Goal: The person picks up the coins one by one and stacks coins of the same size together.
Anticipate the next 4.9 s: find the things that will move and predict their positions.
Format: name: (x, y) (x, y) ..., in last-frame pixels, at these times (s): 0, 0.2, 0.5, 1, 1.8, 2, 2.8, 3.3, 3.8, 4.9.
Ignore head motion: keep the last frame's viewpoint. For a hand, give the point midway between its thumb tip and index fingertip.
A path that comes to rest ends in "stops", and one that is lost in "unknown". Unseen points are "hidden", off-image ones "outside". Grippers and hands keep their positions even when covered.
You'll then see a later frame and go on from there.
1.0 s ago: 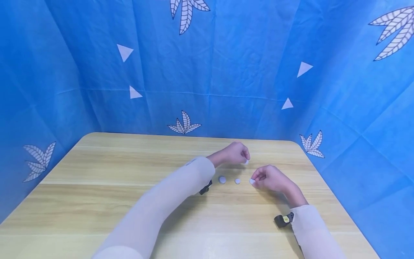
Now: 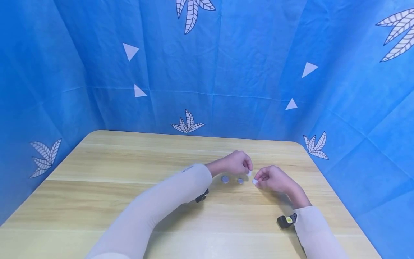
small silver coin: (250, 173) (250, 175) (251, 177) (252, 179) stops
left hand: (247, 173) (248, 174) (249, 176) (249, 178) (250, 180) (250, 180) (248, 180) (249, 183) stops

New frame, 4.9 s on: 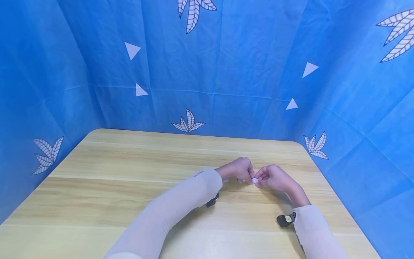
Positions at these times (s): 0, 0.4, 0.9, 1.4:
left hand: (250, 182) (250, 182) (249, 177) (238, 174)

